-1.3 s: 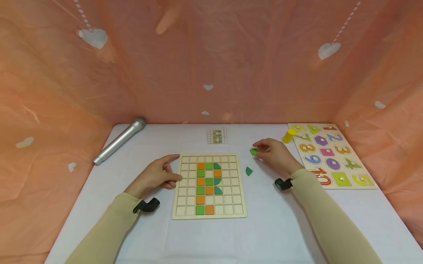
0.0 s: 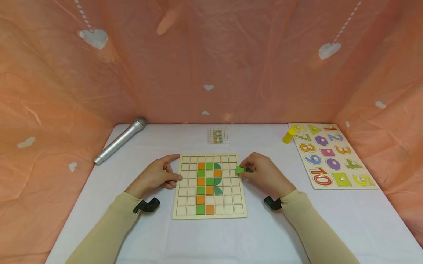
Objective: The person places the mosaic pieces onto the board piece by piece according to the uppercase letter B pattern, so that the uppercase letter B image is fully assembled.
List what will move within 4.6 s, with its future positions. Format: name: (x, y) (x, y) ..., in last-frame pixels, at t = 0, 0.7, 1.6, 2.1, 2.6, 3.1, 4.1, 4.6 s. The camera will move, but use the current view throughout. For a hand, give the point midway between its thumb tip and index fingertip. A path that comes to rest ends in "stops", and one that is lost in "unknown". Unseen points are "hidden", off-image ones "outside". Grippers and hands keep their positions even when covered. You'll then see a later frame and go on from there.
light green square mosaic piece: (240, 170) (219, 197) stops
teal quarter-circle mosaic piece: (249, 170) (249, 170) (249, 170) (248, 171) (247, 170) (246, 169) (232, 192) (220, 209)
right hand: (237, 172) (218, 199) (218, 199) (246, 177) (249, 174) (244, 171) (229, 194) (218, 210)

